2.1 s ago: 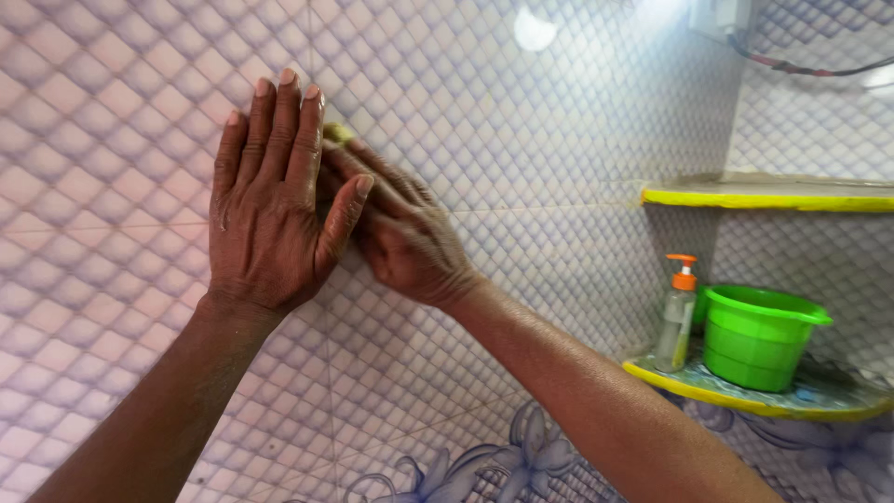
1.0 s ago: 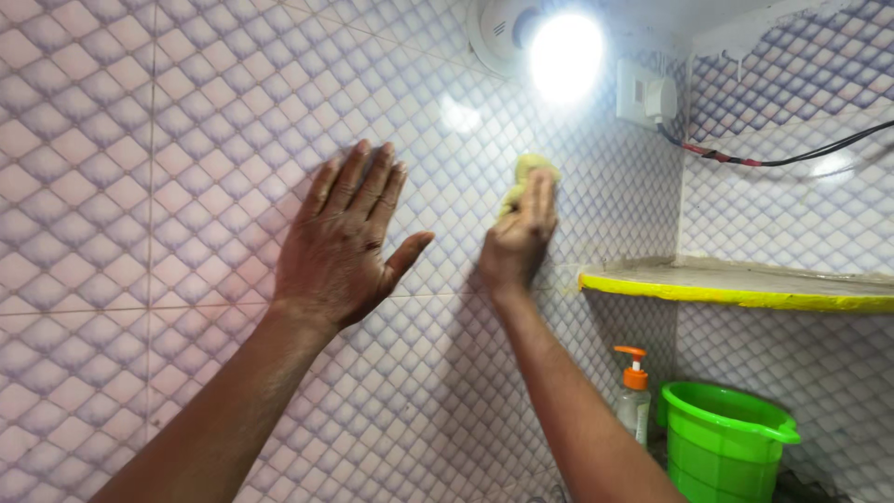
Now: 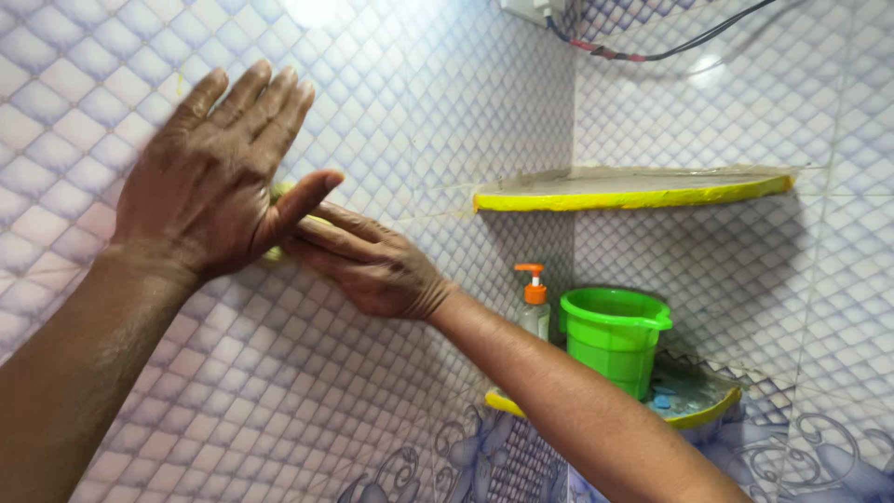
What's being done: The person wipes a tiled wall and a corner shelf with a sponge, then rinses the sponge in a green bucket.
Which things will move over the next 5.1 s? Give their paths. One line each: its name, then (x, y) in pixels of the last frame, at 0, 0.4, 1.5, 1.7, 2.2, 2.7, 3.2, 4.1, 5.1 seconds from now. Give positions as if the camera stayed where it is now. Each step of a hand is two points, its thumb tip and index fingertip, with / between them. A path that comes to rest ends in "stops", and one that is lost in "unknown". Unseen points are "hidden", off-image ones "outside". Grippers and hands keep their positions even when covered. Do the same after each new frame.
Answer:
yellow sponge: (291, 217) (325, 203) (539, 277) (592, 288) (596, 291) (600, 294) (603, 296) (605, 274) (607, 264)
left hand: (342, 191)/(303, 89) (358, 203)/(316, 104) (550, 285)/(543, 232) (587, 304)/(588, 255) (582, 337)/(574, 328) (585, 353)/(571, 333) (611, 310)/(586, 266) (613, 292)/(598, 274) (603, 273)/(589, 255)
right hand: (335, 260)/(311, 232) (368, 253)/(352, 214) (566, 273)/(541, 255) (608, 288)/(585, 261) (605, 347)/(589, 340) (600, 336)/(591, 331) (618, 301)/(593, 271) (598, 272)/(594, 261) (606, 265)/(614, 238)

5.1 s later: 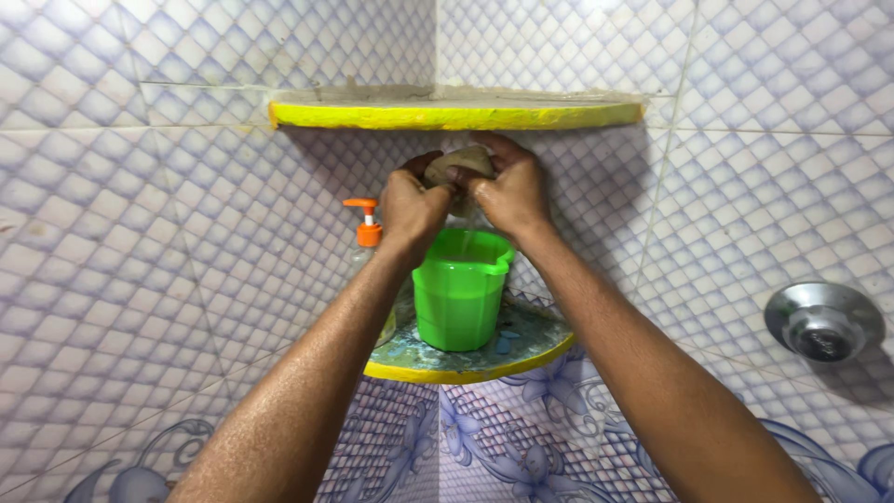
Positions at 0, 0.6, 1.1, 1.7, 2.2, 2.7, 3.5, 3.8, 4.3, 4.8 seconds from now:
yellow sponge: (458, 172) (207, 177) outside hidden hidden hidden hidden hidden hidden hidden
left hand: (451, 182)/(441, 161) (181, 140)/(149, 92) unknown
right hand: (455, 172)/(468, 138) (234, 171)/(260, 131) unknown

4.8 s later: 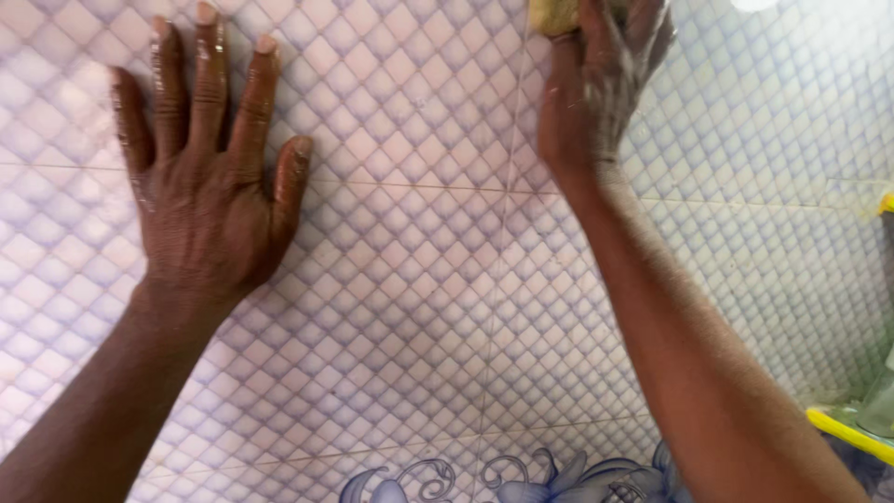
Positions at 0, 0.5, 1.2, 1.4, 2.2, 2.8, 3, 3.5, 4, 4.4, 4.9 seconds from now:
yellow sponge: (562, 14) outside (246, 251) outside outside outside outside outside outside outside outside
left hand: (309, 134)/(271, 41) (274, 161)/(248, 73) (158, 157)/(105, 62) (96, 157)/(25, 42) outside outside outside outside outside outside outside
right hand: (562, 24)/outside (439, 49)/outside (266, 272)/(219, 235) outside outside outside outside outside outside outside (280, 47)/outside

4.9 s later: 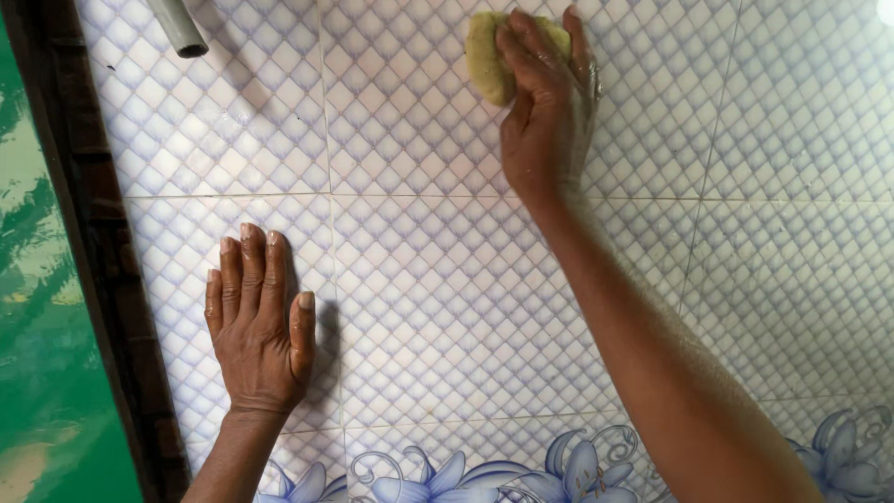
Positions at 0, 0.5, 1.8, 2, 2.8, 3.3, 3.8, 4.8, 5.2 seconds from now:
yellow sponge: (506, 56) (631, 1) outside outside outside outside (590, 4) outside outside
left hand: (309, 292)/(273, 235) (415, 99)/(398, 31) (472, 7)/outside (507, 21)/outside (528, 39)/outside (535, 11)/outside (610, 57)/outside (628, 44)/outside outside
right hand: (511, 96)/(485, 50) (589, 53)/(573, 15) outside outside outside outside (696, 17)/outside (739, 23)/outside (744, 21)/outside

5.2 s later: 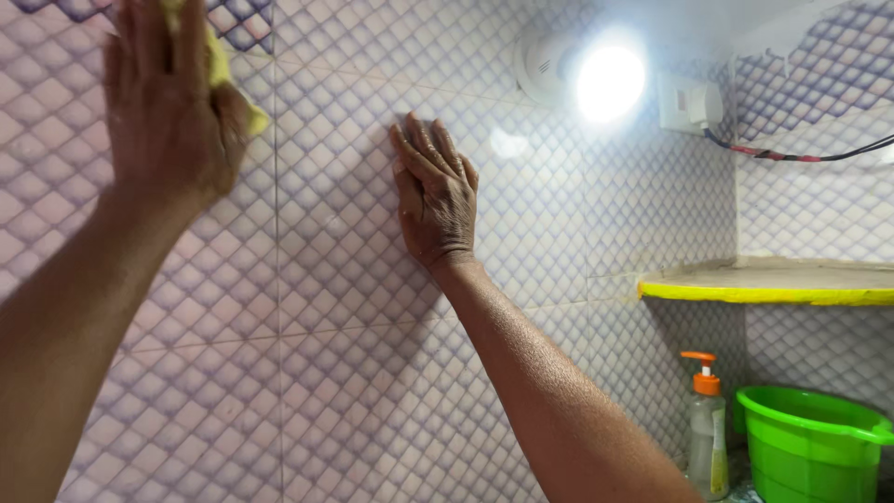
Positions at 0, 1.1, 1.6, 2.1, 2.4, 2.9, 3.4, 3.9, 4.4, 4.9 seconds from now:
yellow sponge: (218, 67) (448, 159) (434, 67) (438, 59) (515, 231) (542, 226) (522, 220) (519, 199) (516, 201) (510, 194)
left hand: (250, 112)/(222, 21) (443, 178)/(451, 128) (453, 106)/(454, 65) (444, 87)/(447, 40) (504, 251)/(524, 207) (536, 230)/(546, 201) (509, 237)/(519, 197) (512, 232)/(519, 186) (508, 269)/(513, 186) (484, 234)/(490, 190)
right hand: (401, 164)/(397, 128) (489, 175)/(487, 147) (521, 159)/(509, 141) (566, 167)/(552, 151) (573, 171)/(566, 154) (581, 189)/(569, 174) (561, 193)/(556, 179) (539, 199)/(545, 178) (509, 223)/(522, 192) (526, 229)/(513, 203)

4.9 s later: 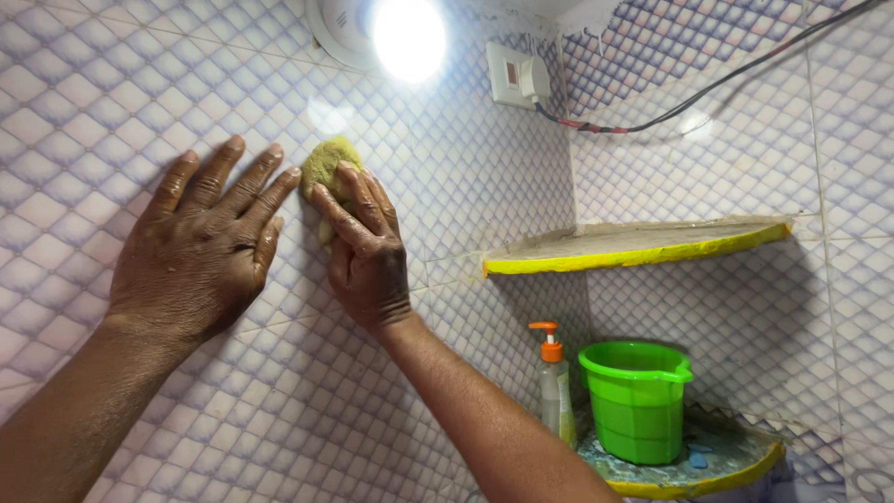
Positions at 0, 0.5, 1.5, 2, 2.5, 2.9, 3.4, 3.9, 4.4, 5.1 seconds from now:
yellow sponge: (331, 175) (417, 185) (446, 196) (448, 213) (459, 189) (470, 226) (472, 236) (485, 246) (498, 232) (517, 200)
left hand: (282, 232)/(289, 169) (348, 246)/(352, 190) (389, 254)/(396, 209) (410, 236)/(417, 196) (432, 207)/(439, 172) (431, 197)/(440, 164) (454, 234)/(460, 205) (472, 241)/(469, 201) (479, 221)/(479, 188) (483, 227)/(487, 196)
right hand: (359, 220)/(335, 187) (419, 220)/(428, 180) (403, 232)/(438, 192) (427, 240)/(447, 212) (450, 213)/(461, 178) (470, 223)/(485, 216) (480, 235)/(491, 225) (484, 230)/(492, 222) (492, 212)/(494, 201) (546, 221)/(531, 218)

